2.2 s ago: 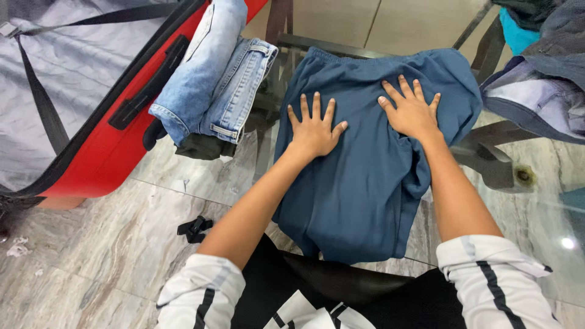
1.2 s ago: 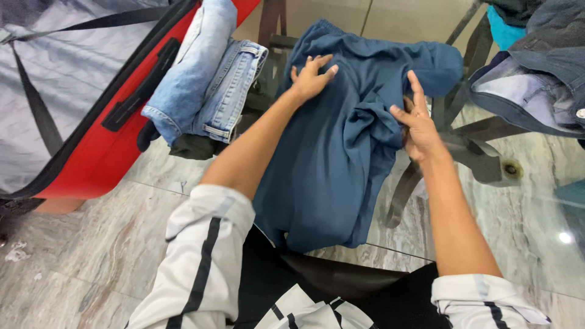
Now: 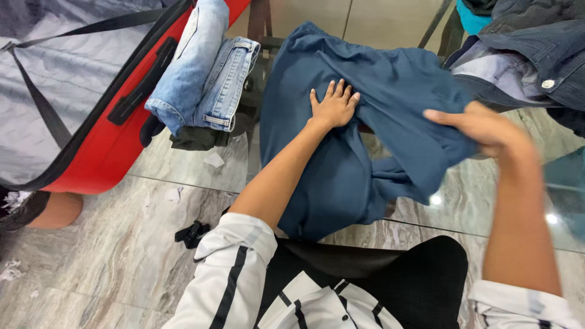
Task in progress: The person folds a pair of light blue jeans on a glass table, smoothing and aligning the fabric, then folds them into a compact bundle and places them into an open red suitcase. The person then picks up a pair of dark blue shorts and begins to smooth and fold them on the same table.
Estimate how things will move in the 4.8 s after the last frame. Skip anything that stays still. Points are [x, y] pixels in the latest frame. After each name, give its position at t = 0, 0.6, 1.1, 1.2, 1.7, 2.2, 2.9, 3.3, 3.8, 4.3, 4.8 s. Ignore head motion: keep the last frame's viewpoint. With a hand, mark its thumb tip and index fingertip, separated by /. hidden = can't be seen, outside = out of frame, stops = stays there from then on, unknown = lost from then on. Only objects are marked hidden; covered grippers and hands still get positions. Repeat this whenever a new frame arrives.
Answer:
dark blue trousers: [352, 123] [362, 122] [373, 123] [375, 127] [362, 127] [366, 123] [370, 114] [365, 112] [359, 117] [362, 109] [355, 122]
left hand: [357, 96]/[348, 86] [374, 84]/[365, 71] [374, 109]/[371, 96] [375, 109]/[372, 96] [368, 106]/[367, 92] [321, 115]/[302, 91] [324, 94]/[307, 71] [393, 122]/[369, 98] [409, 120]/[376, 105] [423, 103]/[426, 117] [387, 132]/[364, 116]
right hand: [434, 117]/[443, 120] [445, 147]/[488, 68] [471, 171]/[496, 114] [498, 165]/[537, 115] [419, 133]/[422, 111] [381, 107]/[387, 87] [441, 109]/[461, 100] [438, 137]/[431, 121] [451, 126]/[472, 93] [458, 108]/[449, 97] [462, 164]/[475, 136]

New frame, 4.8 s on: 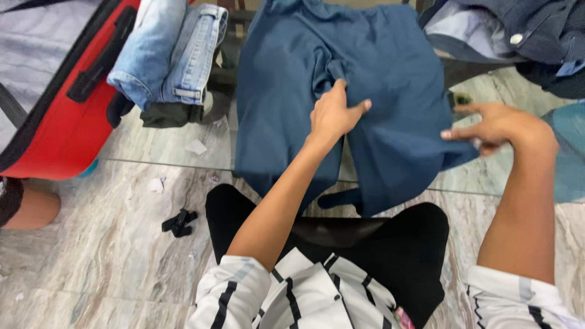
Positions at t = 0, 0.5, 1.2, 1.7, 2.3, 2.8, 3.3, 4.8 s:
dark blue trousers: [340, 96] [348, 103] [358, 106] [358, 110] [355, 101] [351, 94] [344, 87] [344, 87]
folded light blue jeans: [167, 53] [167, 53] [167, 53] [167, 53] [167, 53] [167, 53] [184, 46] [191, 44]
left hand: [371, 102]/[348, 88] [316, 100]/[291, 66] [315, 47]/[294, 24] [321, 62]/[292, 37] [325, 51]/[295, 24] [312, 55]/[292, 26] [199, 42]/outside [198, 65]/[179, 19]
right hand: [447, 132]/[460, 104] [389, 89]/[396, 69] [410, 42]/[415, 40] [409, 25]/[421, 13] [365, 33]/[384, 19] [366, 27]/[382, 12] [343, 16]/outside [202, 64]/[207, 53]

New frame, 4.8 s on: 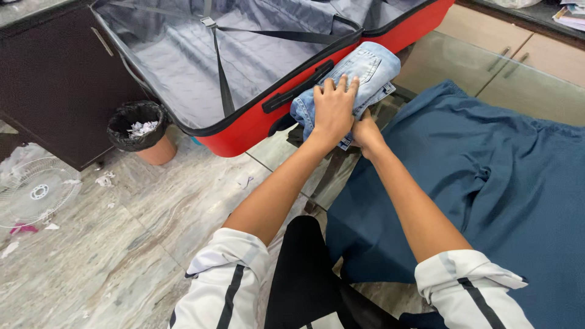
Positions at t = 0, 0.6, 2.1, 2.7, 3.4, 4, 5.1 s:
dark blue trousers: [471, 192] [471, 192] [473, 203] [487, 203] [482, 189] [482, 189] [480, 209]
folded light blue jeans: [347, 93] [343, 93] [334, 93] stops
left hand: [346, 114]/[355, 76] [364, 108]/[363, 69] [484, 192]/[498, 173] [441, 180]/[432, 142] [461, 162]/[445, 125] [461, 151]/[443, 117] [477, 228]/[483, 190]
right hand: [347, 113]/[354, 104] [360, 120]/[361, 122] outside [500, 200]/[517, 182] [474, 163]/[488, 145] [475, 152]/[488, 134] [529, 229]/[561, 212]

